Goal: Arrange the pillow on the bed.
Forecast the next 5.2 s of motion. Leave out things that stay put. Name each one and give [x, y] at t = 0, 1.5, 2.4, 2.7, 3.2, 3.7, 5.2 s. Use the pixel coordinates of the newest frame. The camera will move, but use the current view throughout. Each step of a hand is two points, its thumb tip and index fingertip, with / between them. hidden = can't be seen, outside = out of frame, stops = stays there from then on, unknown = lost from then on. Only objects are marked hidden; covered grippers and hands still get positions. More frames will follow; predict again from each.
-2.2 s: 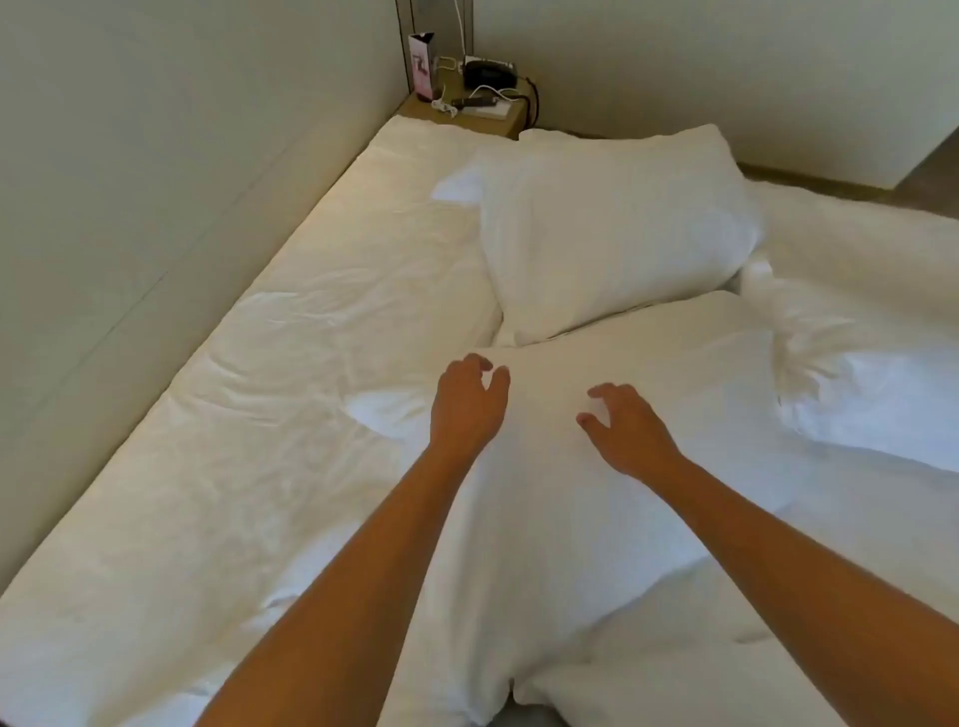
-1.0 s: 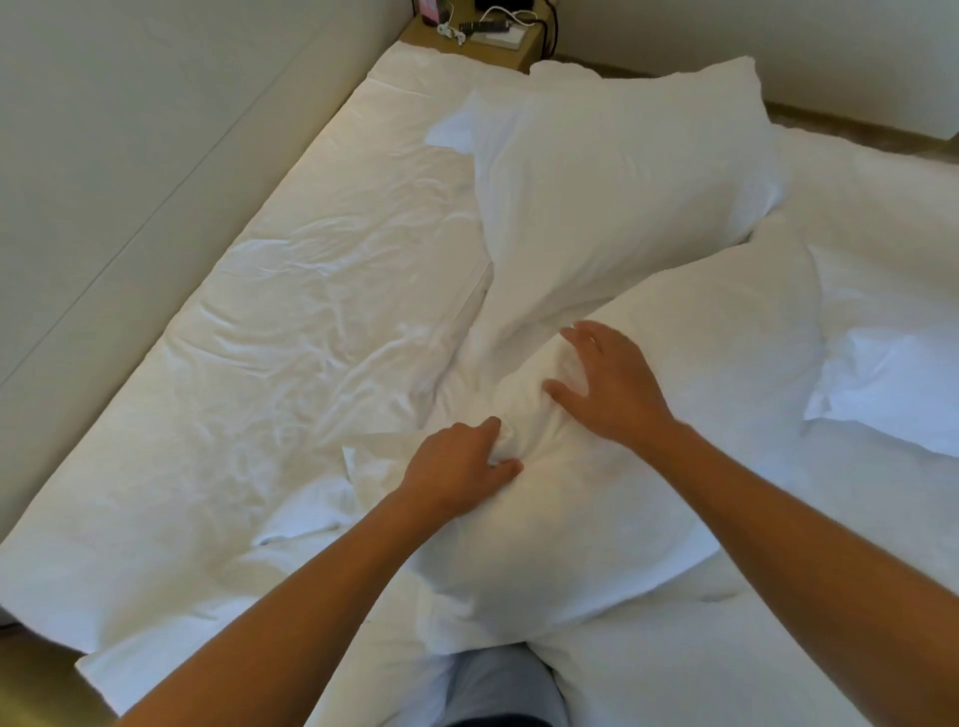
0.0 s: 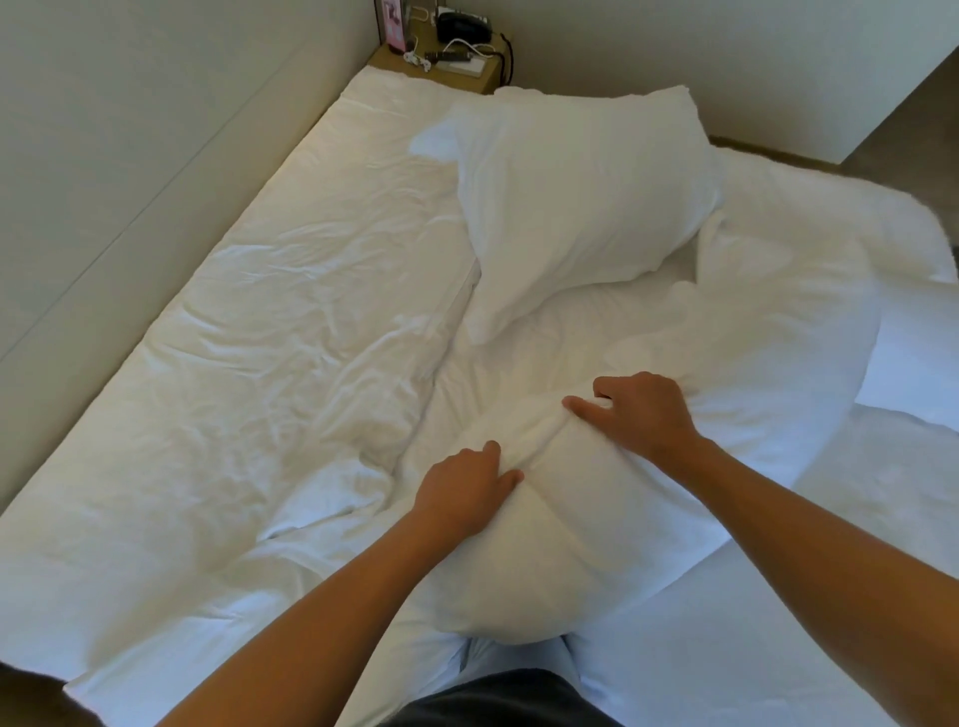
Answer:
large white pillow: [652, 442] outside outside outside outside outside [72, 542]
left hand: [519, 467]/[489, 465] [21, 714]/outside [142, 689]/[162, 640] [127, 664]/[157, 645] outside outside outside
right hand: [568, 400]/[624, 414] outside outside outside outside/[522, 720] [233, 485]/[262, 454] [260, 408]/[277, 404]

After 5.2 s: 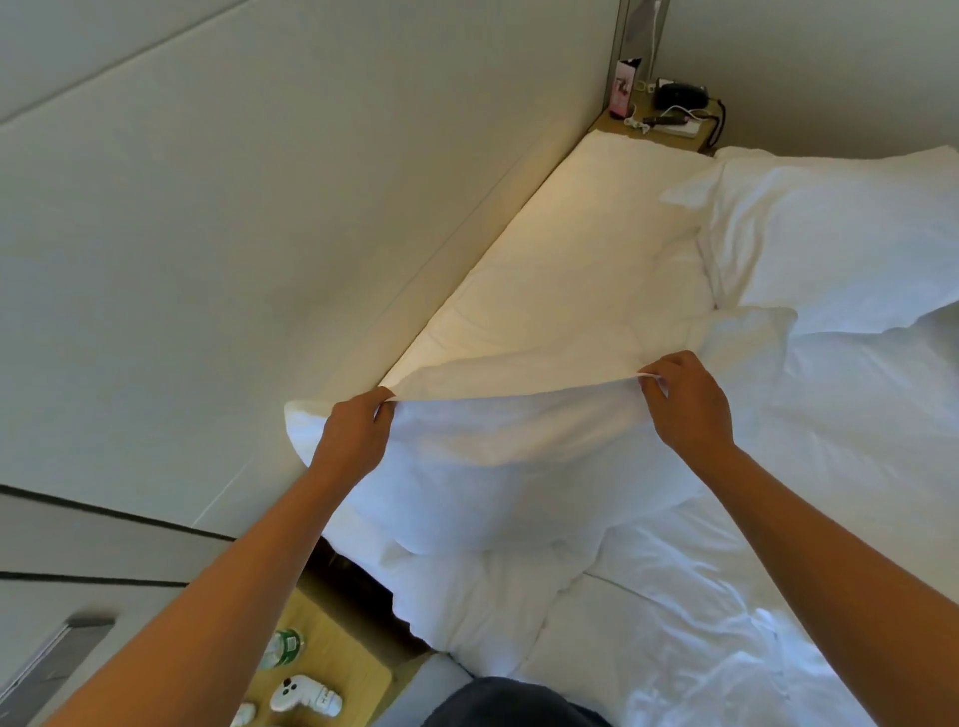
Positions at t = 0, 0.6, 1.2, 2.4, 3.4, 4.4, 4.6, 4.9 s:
large white pillow: [532, 442] [535, 447] [540, 433] [449, 383] [452, 372] [437, 358] [436, 354] [425, 348]
left hand: [385, 396]/[393, 404] [385, 378]/[389, 392] [353, 363]/[357, 388] [277, 335]/[292, 360] [270, 276]/[273, 297] [271, 270]/[283, 283] [308, 285]/[283, 268] [347, 345]/[327, 327]
right hand: [650, 377]/[652, 377] [638, 360]/[640, 355] [624, 297]/[618, 298] [535, 215]/[530, 214] [463, 164]/[467, 169] [412, 181]/[423, 166] [414, 253]/[426, 221] [394, 331]/[404, 304]

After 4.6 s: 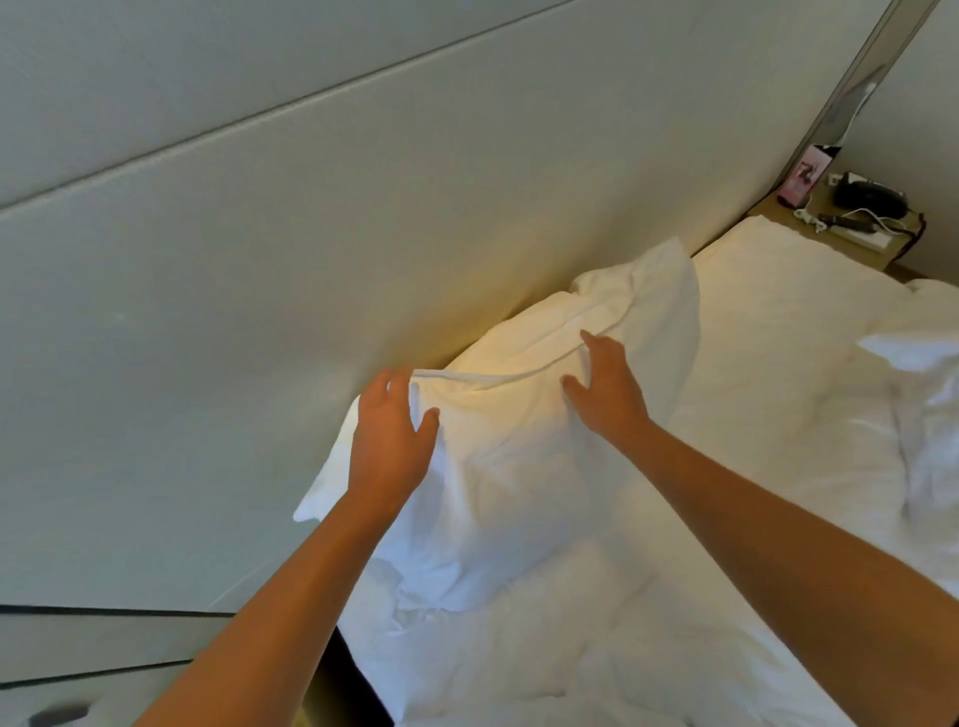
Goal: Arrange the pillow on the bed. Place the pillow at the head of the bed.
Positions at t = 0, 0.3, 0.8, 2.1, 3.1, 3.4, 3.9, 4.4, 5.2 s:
left hand: [432, 407]/[405, 371] [458, 498]/[434, 454] [535, 545]/[517, 504] outside outside outside outside outside outside
right hand: [564, 376]/[588, 336] [515, 475]/[531, 433] [599, 596]/[613, 565] outside outside outside outside outside outside

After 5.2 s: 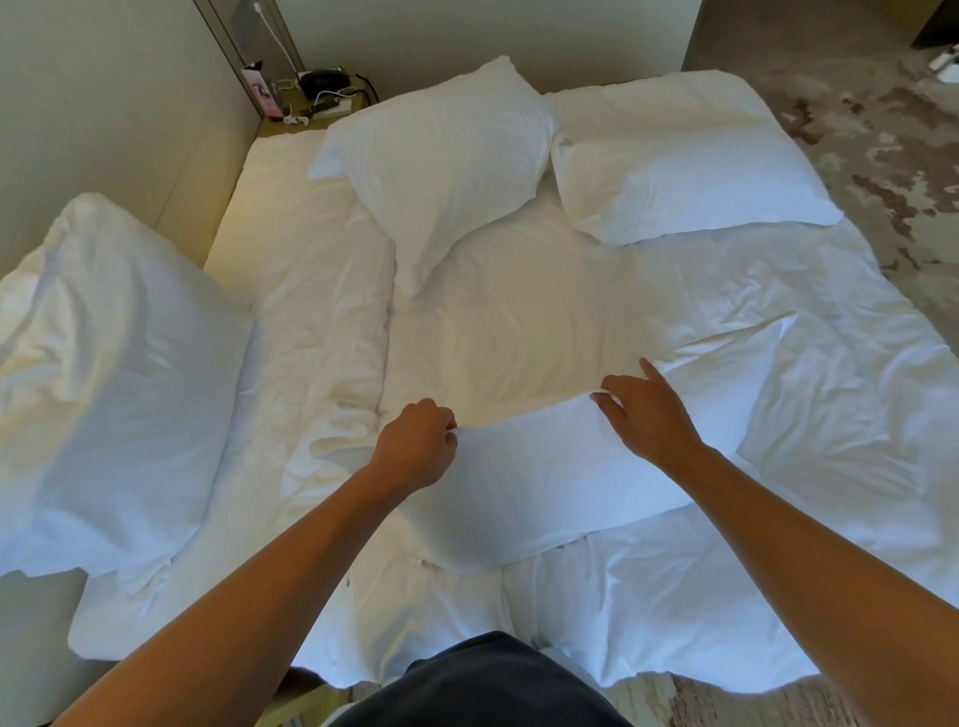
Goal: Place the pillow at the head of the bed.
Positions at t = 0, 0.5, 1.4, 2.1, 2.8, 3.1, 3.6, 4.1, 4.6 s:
smaller white pillow: [562, 465] [568, 473] [549, 452] [297, 398] [248, 512] [243, 503] [260, 473] [282, 446] [280, 451]
left hand: [447, 424]/[449, 426] [451, 442]/[444, 442] [415, 401]/[411, 423] [97, 400]/[118, 422] [112, 496]/[125, 512] [116, 492]/[126, 507] [110, 470]/[110, 490] [133, 452]/[133, 464] [135, 445]/[149, 459]
right hand: [600, 391]/[611, 402] [617, 406]/[631, 400] [625, 362]/[627, 368] [365, 307]/[384, 327] [329, 410]/[347, 406] [331, 397]/[347, 389] [332, 358]/[340, 364] [326, 344]/[340, 349] [330, 344]/[341, 356]

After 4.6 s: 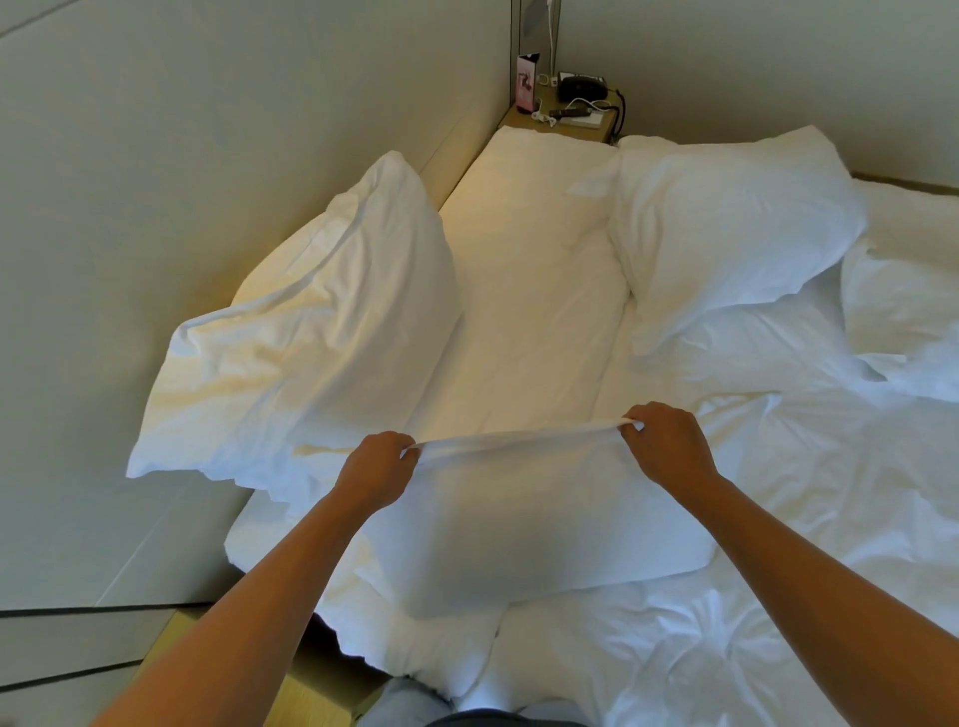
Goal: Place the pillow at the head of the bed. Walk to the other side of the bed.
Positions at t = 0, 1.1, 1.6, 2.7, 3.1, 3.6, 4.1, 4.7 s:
smaller white pillow: [539, 510] [454, 383] [446, 401] [415, 374] [380, 358] [386, 384] [386, 384] hidden
left hand: [413, 443]/[413, 457] [331, 428]/[339, 452] [352, 428]/[367, 447] [395, 447]/[383, 413] [350, 431]/[345, 400] [362, 431]/[358, 413] [501, 517]/[500, 518] outside
right hand: [629, 420]/[631, 435] [525, 279]/[521, 278] [494, 289]/[494, 292] [425, 394]/[469, 396] [381, 358]/[422, 363] [406, 408]/[429, 409] [565, 572]/[575, 571] outside

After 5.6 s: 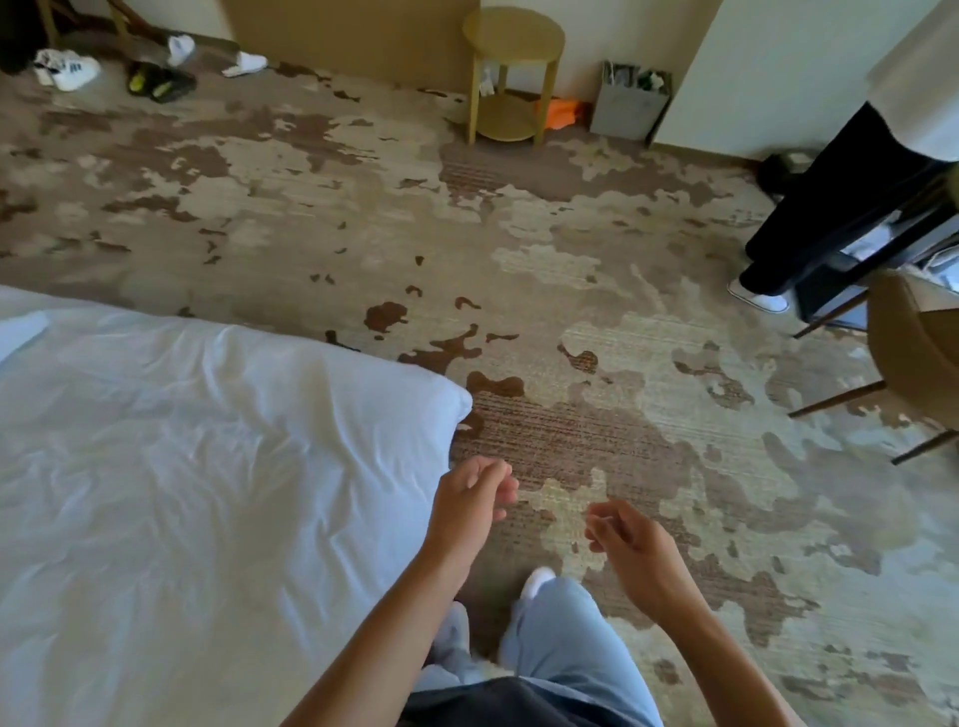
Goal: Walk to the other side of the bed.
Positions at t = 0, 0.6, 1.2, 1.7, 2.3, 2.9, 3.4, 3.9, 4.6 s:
left hand: [499, 469]/[514, 477] [423, 244]/[434, 246] [286, 77]/[296, 76] [94, 37]/[106, 38] outside outside outside outside outside
right hand: [593, 522]/[586, 522] [479, 225]/[473, 231] [354, 86]/[349, 88] [142, 39]/[144, 40] outside outside outside outside outside

